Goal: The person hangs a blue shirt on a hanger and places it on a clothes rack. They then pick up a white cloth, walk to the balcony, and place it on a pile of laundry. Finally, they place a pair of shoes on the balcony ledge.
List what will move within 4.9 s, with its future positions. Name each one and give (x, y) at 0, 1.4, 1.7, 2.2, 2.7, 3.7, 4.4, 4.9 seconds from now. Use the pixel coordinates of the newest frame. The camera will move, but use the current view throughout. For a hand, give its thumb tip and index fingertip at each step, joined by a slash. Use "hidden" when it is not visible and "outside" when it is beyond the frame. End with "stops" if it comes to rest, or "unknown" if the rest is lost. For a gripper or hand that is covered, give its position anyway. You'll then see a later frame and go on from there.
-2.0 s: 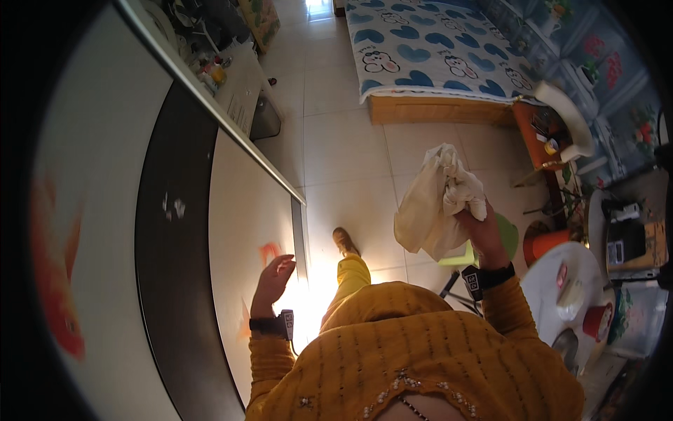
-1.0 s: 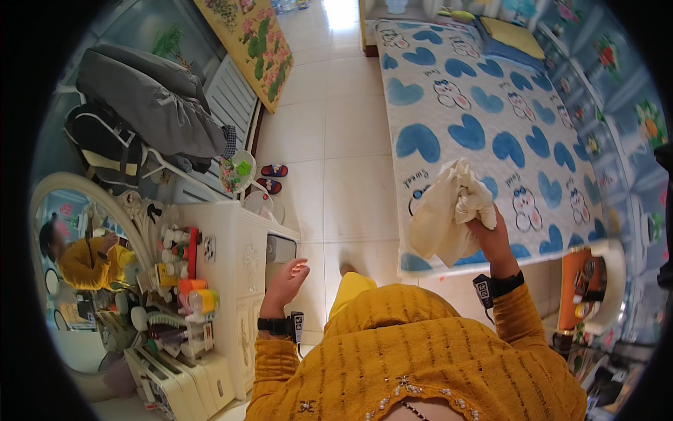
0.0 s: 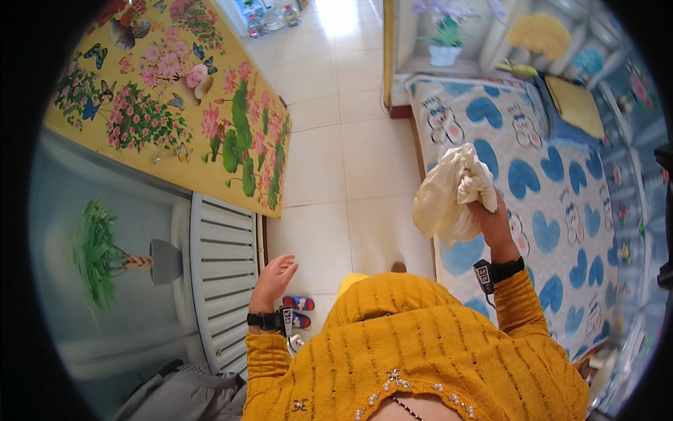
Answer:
crumpled white cloth: (453, 195) (320, 3) outside (283, 5) (250, 38) (259, 107) (255, 103) (252, 100)
left hand: (295, 266)/(292, 259) (288, 26)/(289, 29) (282, 12)/(282, 16) (280, 5)/(276, 9) (255, 32)/(252, 38) (260, 107)/(258, 110) (259, 112)/(262, 114) (250, 97)/(258, 103)
right hand: (468, 201)/(471, 180) outside outside (286, 2)/(283, 4) (250, 27)/(251, 36) (259, 51)/(261, 55) (263, 50)/(264, 53) (249, 45)/(250, 48)

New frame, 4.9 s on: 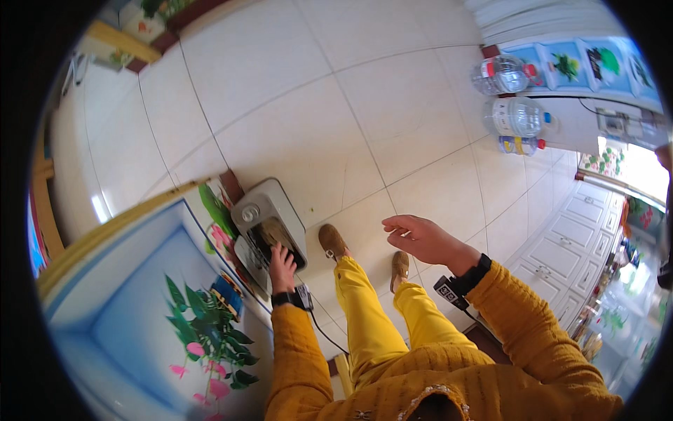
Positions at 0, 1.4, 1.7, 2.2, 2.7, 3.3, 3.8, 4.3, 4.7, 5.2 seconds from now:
left hand: (271, 246)/(278, 243) (456, 50)/(452, 48) (545, 118)/(539, 114) (583, 163)/(578, 161) (600, 182)/(597, 181) (609, 249)/(606, 250) (606, 271)/(604, 270) (613, 266)/(611, 264) (608, 267)/(607, 264) (602, 276)/(599, 277)
right hand: (390, 240)/(385, 225) (571, 228)/(564, 224) (559, 262)/(553, 259) (581, 272)/(576, 270) (597, 266)/(594, 264) (598, 286)/(596, 284) (595, 281)/(593, 281) unknown

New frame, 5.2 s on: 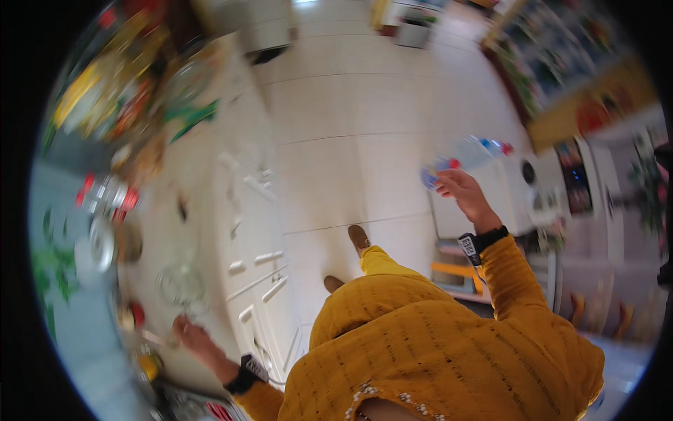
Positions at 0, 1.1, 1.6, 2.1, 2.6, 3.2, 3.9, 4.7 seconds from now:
glass kettle with white lid and handle: (547, 210) (544, 202) (534, 204) (439, 200) (225, 219) (193, 235) (182, 235) (182, 232)
left hand: (181, 320)/(180, 314) (311, 222)/(308, 214) (323, 273)/(316, 265) (254, 334)/(251, 328) (225, 354)/(223, 351) (225, 359)/(222, 355) (221, 358)/(218, 354) (224, 362)/(222, 358)
right hand: (443, 178)/(437, 175) (537, 208)/(534, 213) (535, 218)/(532, 221) (471, 217)/(468, 219) (265, 224)/(268, 214) (191, 235)/(210, 214) (170, 236)/(190, 209) (168, 237)/(187, 208)

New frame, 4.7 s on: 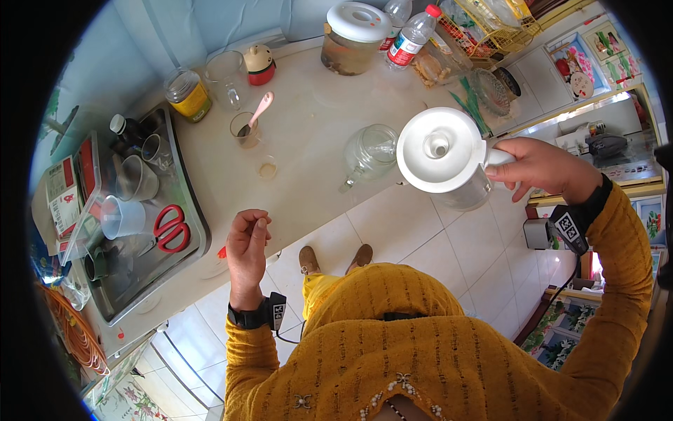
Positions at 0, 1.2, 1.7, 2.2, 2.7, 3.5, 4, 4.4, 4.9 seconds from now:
glass kettle with white lid and handle: (445, 158) (442, 162) (468, 212) (477, 349) (473, 398) stops
left hand: (262, 221)/(265, 215) (262, 226)/(266, 221) (297, 213)/(302, 208) (406, 246)/(409, 246) (491, 299)/(491, 299) (501, 317)/(500, 316) (493, 327)/(490, 326) (485, 351)/(480, 348) (480, 352)/(476, 350)
right hand: (486, 172)/(488, 175) (483, 181)/(479, 181) (486, 256)/(478, 246) (470, 369)/(463, 365) (464, 405)/(459, 403) (466, 409)/(462, 406) (439, 395)/(435, 395) (452, 384)/(450, 387) (450, 378)/(451, 380)

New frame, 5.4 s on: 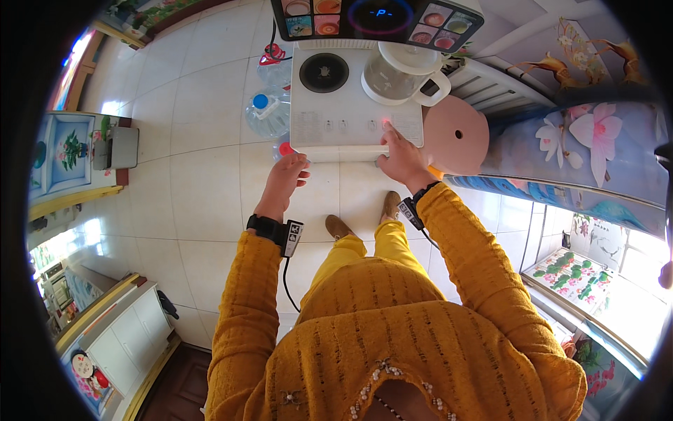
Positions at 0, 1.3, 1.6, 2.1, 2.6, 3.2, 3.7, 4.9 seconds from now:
left hand: (304, 156)/(306, 159) (305, 152)/(307, 157) (303, 154)/(305, 159) (298, 155)/(301, 160) (295, 152)/(298, 156) (291, 151)/(295, 155) (284, 159)/(289, 162) (316, 287)/(318, 281)
right hand: (384, 156)/(385, 144) (378, 159)/(379, 127) (363, 154)/(365, 142) (359, 153)/(362, 142) (369, 163)/(372, 150) (390, 157)/(392, 145) (408, 161)/(411, 159) (334, 130)/(336, 130)

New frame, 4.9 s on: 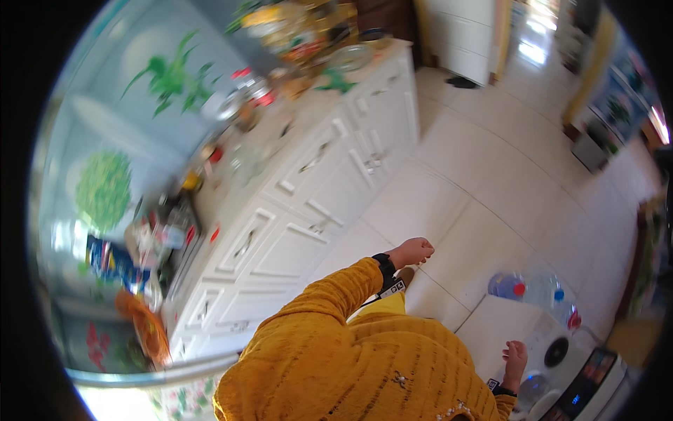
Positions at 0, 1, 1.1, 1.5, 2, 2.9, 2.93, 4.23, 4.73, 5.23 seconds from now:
white water dispenser cabinet door: (484, 332) (484, 332) (489, 317) (471, 315) (459, 298) (465, 294) (464, 293) (474, 311) (490, 317) (471, 306)
left hand: (434, 251)/(432, 253) (371, 274)/(372, 277) (385, 284)/(385, 287) (424, 332)/(427, 327) (437, 300)/(436, 297) (442, 287)/(440, 283) (443, 286)/(441, 283) (416, 311)/(416, 310) (401, 308)/(401, 308) (353, 286)/(353, 285)
right hand: (512, 343)/(510, 344) (458, 360)/(459, 363) (462, 360)/(465, 361) (428, 345)/(438, 344) (414, 313)/(428, 302) (484, 327)/(503, 336) (484, 327)/(503, 337) (440, 339)/(438, 338) (464, 351)/(469, 351) (447, 336)/(444, 331)

